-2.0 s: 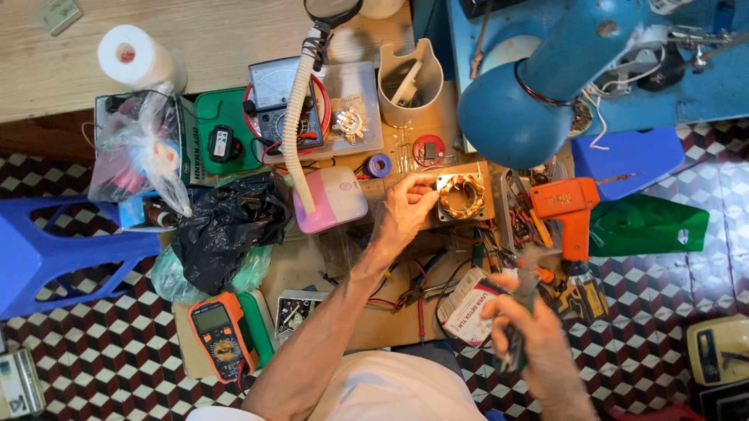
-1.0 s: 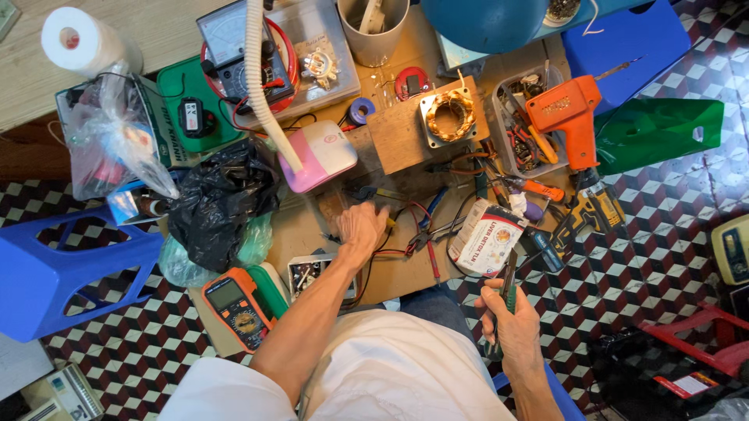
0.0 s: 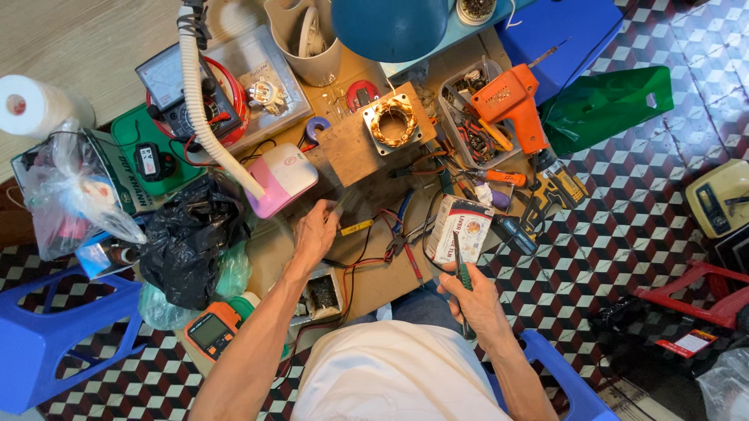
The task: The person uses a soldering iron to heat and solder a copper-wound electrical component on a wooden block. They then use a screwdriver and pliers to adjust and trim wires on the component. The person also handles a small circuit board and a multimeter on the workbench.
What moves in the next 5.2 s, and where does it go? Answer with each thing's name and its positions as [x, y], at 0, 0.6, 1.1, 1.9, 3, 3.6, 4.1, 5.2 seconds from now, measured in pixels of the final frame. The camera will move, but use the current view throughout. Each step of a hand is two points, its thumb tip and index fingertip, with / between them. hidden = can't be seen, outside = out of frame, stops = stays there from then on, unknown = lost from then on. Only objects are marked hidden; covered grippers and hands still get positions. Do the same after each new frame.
green utility knife: [463, 287] [454, 288] [413, 275] [418, 234] [376, 213] [373, 207] [392, 225] [389, 209]
yellow-handled wire stripper: [339, 222] [340, 234] [342, 248] [337, 234] [305, 188] [302, 186] [309, 134] [318, 122]
left hand: [337, 209]/[335, 205] [342, 219]/[343, 226] [343, 228]/[348, 228] [342, 220]/[351, 218] [325, 210]/[324, 173] [330, 193]/[342, 176] [338, 134]/[344, 125] [347, 125]/[351, 115]
right hand: [444, 277]/[442, 271] [435, 277]/[434, 270] [392, 250]/[389, 252] [408, 194]/[399, 201] [361, 189]/[356, 187] [359, 181]/[351, 183] [373, 216]/[377, 197] [378, 201]/[378, 183]

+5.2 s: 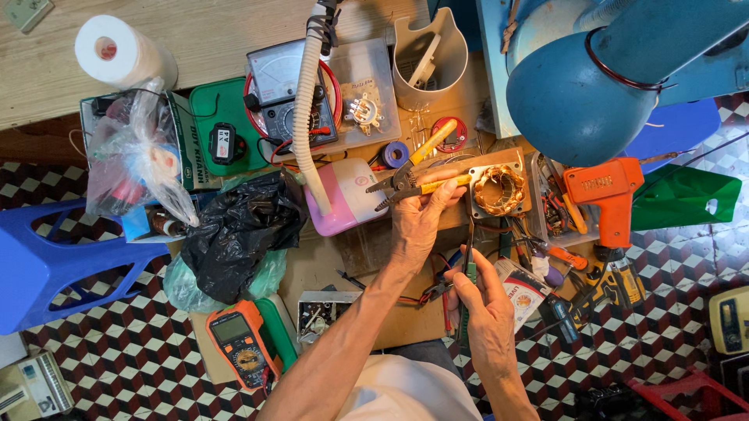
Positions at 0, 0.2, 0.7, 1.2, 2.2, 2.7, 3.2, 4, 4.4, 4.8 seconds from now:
green utility knife: [468, 287] [467, 287] [469, 270] [467, 261] [458, 250] [462, 248] stops
right hand: [462, 276]/[460, 251] [461, 278]/[459, 255] [458, 264]/[463, 239] [456, 251]/[461, 229] [444, 248]/[460, 226] [450, 241]/[466, 223] [450, 240]/[465, 222] [470, 241]/[473, 215] stops

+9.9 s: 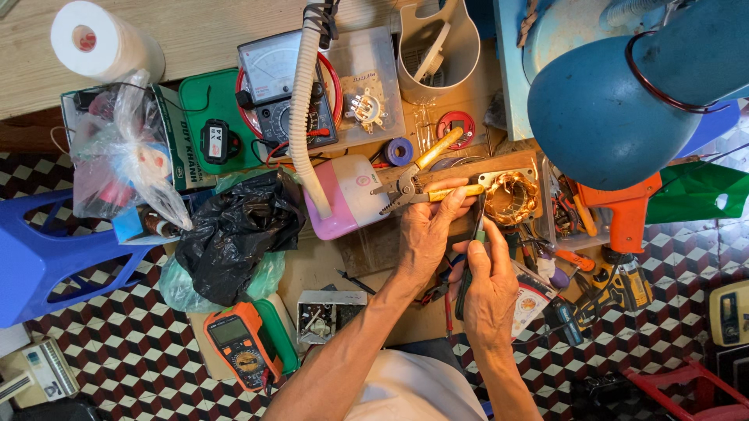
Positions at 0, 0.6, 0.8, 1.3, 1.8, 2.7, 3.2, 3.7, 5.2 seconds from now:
green utility knife: [474, 254] [464, 257] [468, 266] [497, 334] [523, 343] [545, 238] [545, 237] [544, 238] [527, 249]
yellow-handled wire stripper: [423, 178] [420, 176] [415, 181] [375, 260] hidden hidden hidden hidden [393, 240]
left hand: [459, 193]/[466, 183] [457, 190]/[463, 180] [451, 192]/[459, 182] [397, 269]/[401, 272] [438, 227]/[435, 215] [478, 194]/[474, 178] [478, 191]/[477, 180] [478, 193]/[475, 180] [465, 202]/[500, 163]
right hand: [476, 243]/[479, 218] [466, 244]/[469, 217] [471, 260]/[466, 231] [508, 326]/[500, 299] [527, 330]/[517, 305] [543, 213]/[533, 203] [544, 213]/[531, 201] [543, 213]/[532, 201] [526, 228]/[518, 212]

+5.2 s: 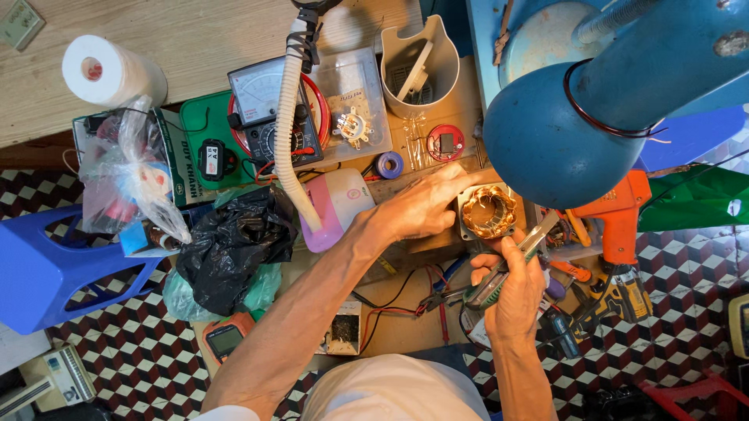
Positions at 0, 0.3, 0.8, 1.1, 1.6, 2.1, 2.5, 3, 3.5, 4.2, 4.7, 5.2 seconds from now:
green utility knife: [513, 262] [512, 255] [514, 245] [508, 241] [516, 317] [522, 292] [528, 282] [531, 285] [536, 281] stops
copper-wound motor stator: [488, 212] [480, 219] [472, 211] [469, 213] [469, 218] [475, 210] [468, 204] [472, 204] [481, 202] stops
left hand: [450, 215]/[483, 177] [446, 230]/[460, 192] [456, 251]/[445, 182] [480, 246]/[445, 185] [491, 239]/[454, 187] [501, 230]/[452, 184] [494, 223]/[444, 189] [496, 222]/[447, 191] [503, 221]/[457, 186] stops
right hand: [510, 241]/[505, 225] [513, 230]/[502, 220] [520, 206]/[494, 198] [525, 200]/[492, 192] [537, 278]/[519, 258] [533, 247]/[509, 220] [531, 235]/[501, 212] [527, 235]/[495, 211] [533, 232]/[503, 206] stops

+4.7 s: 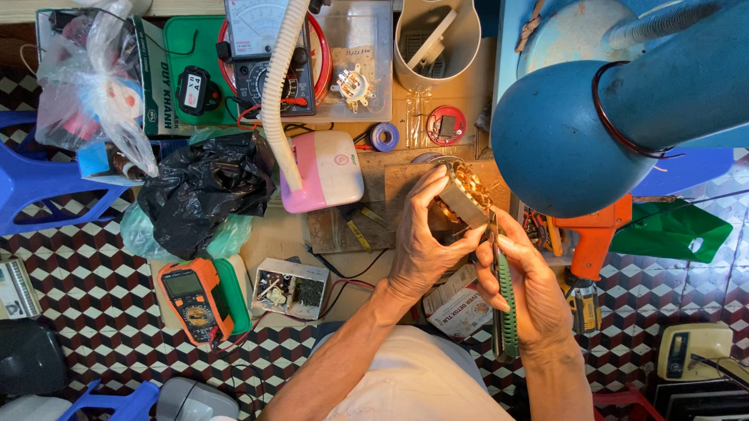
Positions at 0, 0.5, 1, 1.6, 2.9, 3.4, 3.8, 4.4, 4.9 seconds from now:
green utility knife: [502, 285] [503, 286] [506, 286] [505, 287] [508, 310] [497, 323] [490, 304] [494, 297] [487, 294]
copper-wound motor stator: [463, 198] [464, 198] [465, 197] [464, 197] [457, 195] [453, 198] [444, 200] [452, 207] [448, 205]
left hand: [479, 226]/[444, 178] [481, 225]/[445, 177] [480, 224]/[446, 176] [479, 225]/[445, 177] [467, 229]/[446, 165] [462, 230]/[443, 166] [460, 227]/[429, 171] [474, 232]/[431, 188] [471, 229]/[425, 183]
right hand: [507, 237]/[484, 207] [508, 238]/[487, 208] [507, 237]/[487, 209] [509, 238]/[488, 210] [520, 269]/[507, 236] [510, 283]/[494, 250] [503, 267]/[490, 234] [505, 248]/[483, 218] [496, 243]/[474, 211]

